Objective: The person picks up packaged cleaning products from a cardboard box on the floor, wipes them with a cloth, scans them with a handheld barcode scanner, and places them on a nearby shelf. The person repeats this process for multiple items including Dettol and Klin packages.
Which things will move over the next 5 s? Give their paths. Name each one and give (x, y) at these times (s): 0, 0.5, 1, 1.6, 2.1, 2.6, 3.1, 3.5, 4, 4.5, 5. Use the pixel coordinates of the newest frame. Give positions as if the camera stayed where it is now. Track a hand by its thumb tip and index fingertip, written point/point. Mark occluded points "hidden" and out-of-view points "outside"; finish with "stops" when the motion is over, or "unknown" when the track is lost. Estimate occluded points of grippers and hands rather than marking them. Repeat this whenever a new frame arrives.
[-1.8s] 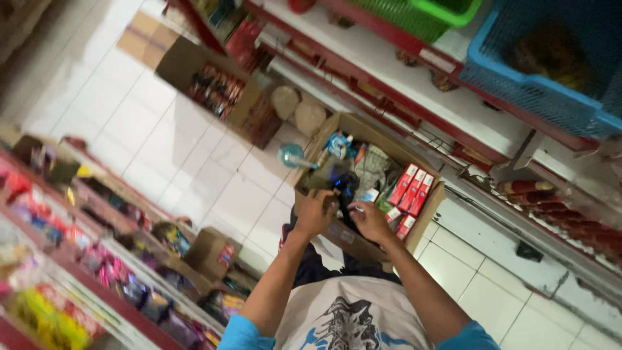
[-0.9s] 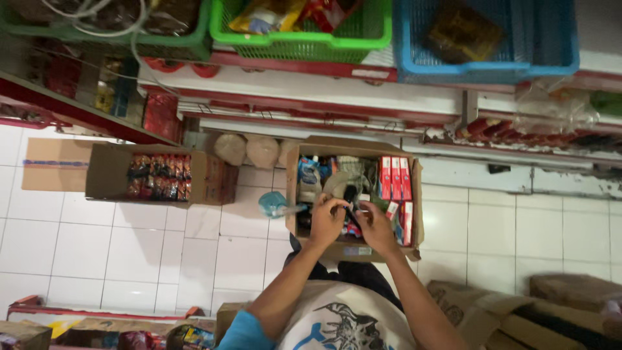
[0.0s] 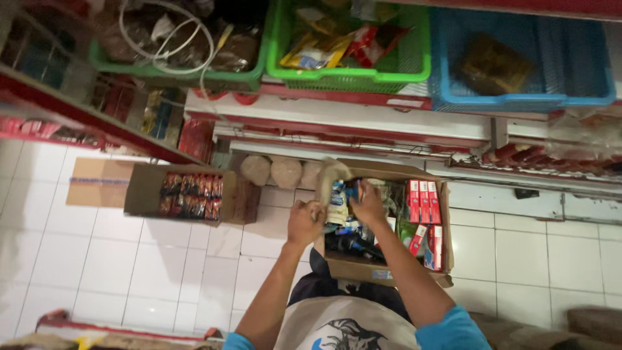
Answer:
green checked cloth: (385, 197) (385, 197) (385, 197) (385, 197) (374, 203) (391, 203) (380, 214) (400, 210) (383, 227) (378, 204) (378, 204)
red and white HIT box: (414, 200) (414, 200) (414, 197) (369, 208) (354, 218) (369, 225) (362, 198) (369, 225) (343, 203) (344, 240) (340, 242)
left hand: (323, 211)/(321, 203) (385, 218)/(385, 208) (421, 220)/(424, 197) (375, 221)/(368, 207) (359, 235)/(351, 218) (384, 239)/(376, 207) (361, 219)/(356, 195) (381, 244)/(377, 221) (361, 221)/(349, 203) (352, 245)/(338, 236) (345, 244)/(340, 237)
right hand: (349, 196)/(364, 177) (388, 239)/(395, 228) (429, 239)/(437, 229) (395, 231)/(392, 220) (383, 210)/(382, 205) (388, 230)/(393, 206) (382, 242)/(390, 214) (407, 231)/(410, 217) (390, 240)/(394, 227) (364, 251)/(371, 237) (371, 256)/(379, 247)

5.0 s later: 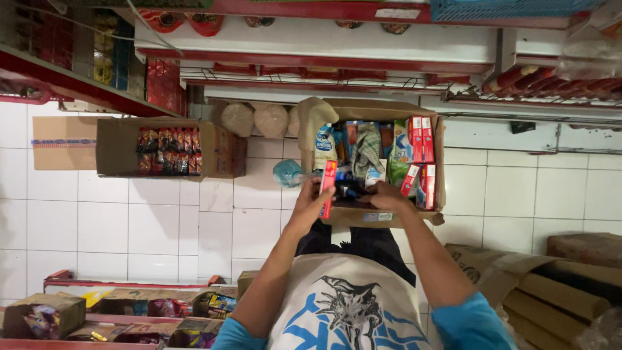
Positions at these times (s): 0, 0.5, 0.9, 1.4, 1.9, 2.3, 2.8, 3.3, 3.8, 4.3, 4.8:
black barcode scanner: (353, 191) (370, 180) (368, 192) (361, 191) (371, 172) (364, 185) hidden hidden hidden hidden hidden
red and white HIT box: (328, 188) (314, 175) (313, 178) (310, 185) (305, 186) (316, 205) (341, 194) (300, 258) outside outside outside
left hand: (332, 189)/(327, 183) (316, 172)/(311, 160) (304, 168)/(311, 162) (314, 176)/(311, 165) (304, 177)/(305, 175) (315, 202)/(313, 194) (338, 192)/(328, 184) (300, 286)/(277, 291) outside outside outside
right hand: (361, 200)/(370, 191) (370, 207)/(374, 187) (355, 212)/(358, 197) (366, 216)/(369, 187) (361, 194)/(367, 185) (356, 194)/(362, 196) (366, 183)/(359, 179) (313, 240)/(302, 224) outside outside outside

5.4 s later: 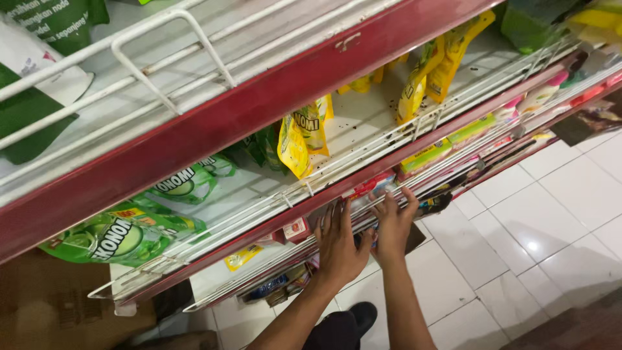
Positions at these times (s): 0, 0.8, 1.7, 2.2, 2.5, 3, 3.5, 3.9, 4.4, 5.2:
left hand: (370, 234)/(345, 201) outside outside outside outside outside outside outside outside outside
right hand: (391, 198)/(400, 190) outside outside outside outside outside outside outside outside outside

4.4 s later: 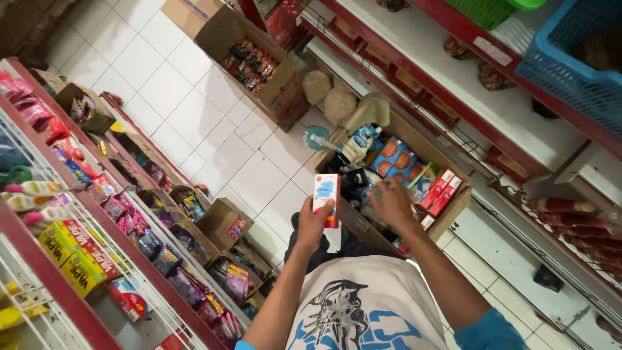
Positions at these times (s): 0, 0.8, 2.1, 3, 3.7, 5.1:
black barcode scanner: (354, 181) (373, 181) (383, 195) (253, 179) (166, 231) (163, 249)
red and white HIT box: (326, 200) (334, 192) (320, 191) (201, 246) (137, 296) (119, 299)
left hand: (331, 202)/(325, 195) (333, 198)/(330, 184) (326, 207)/(318, 185) (211, 261)/(195, 261) (146, 314)/(145, 321) (159, 289)/(130, 318)
right hand: (367, 192)/(375, 182) (390, 231)/(377, 206) (369, 221)/(371, 202) (210, 215)/(213, 208) (126, 282)/(131, 274) (130, 270)/(135, 274)

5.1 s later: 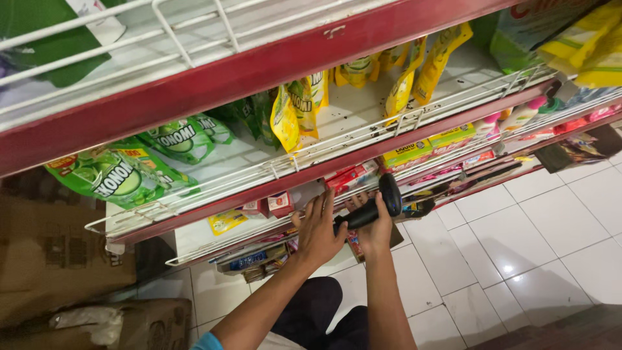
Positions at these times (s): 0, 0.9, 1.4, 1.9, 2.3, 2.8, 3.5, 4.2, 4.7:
black barcode scanner: (380, 202) outside hidden outside hidden outside hidden hidden hidden
left hand: (344, 226)/(329, 189) (426, 307)/(428, 300) outside outside outside outside outside outside outside
right hand: (380, 194)/(372, 192) (453, 327)/(450, 321) outside outside outside outside outside outside outside

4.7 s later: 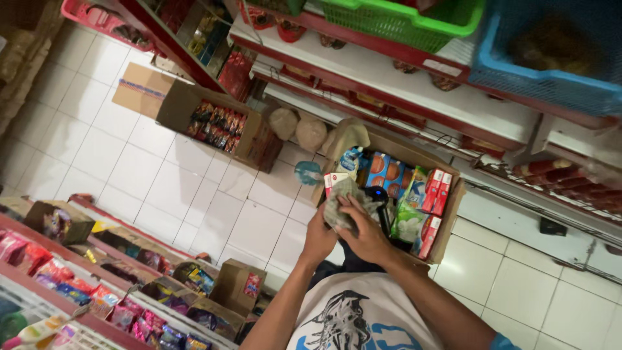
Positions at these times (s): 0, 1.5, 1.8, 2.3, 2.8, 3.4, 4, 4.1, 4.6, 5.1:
green checked cloth: (342, 204) (316, 153) (329, 166) (329, 166) (329, 166) (329, 166) (329, 166) (329, 166) hidden hidden
black barcode scanner: (378, 200) (378, 200) (382, 196) (397, 196) (413, 208) (386, 210) hidden hidden hidden hidden
red and white HIT box: (336, 192) (315, 198) (345, 208) (351, 202) (345, 199) (348, 211) (289, 214) (268, 226) (198, 342) outside
left hand: (340, 223)/(337, 199) (315, 209)/(306, 198) (346, 218)/(340, 204) (352, 210)/(349, 201) (348, 212)/(341, 198) (346, 218)/(340, 209) (273, 244)/(261, 233) (253, 258)/(242, 253) outside outside
right hand: (339, 229)/(342, 210) (333, 174)/(337, 161) (375, 204)/(394, 191) (384, 210)/(390, 200) (386, 222)/(389, 204) (376, 217)/(383, 209) (299, 201)/(294, 192) (274, 211)/(269, 201) (182, 332)/(174, 328) outside

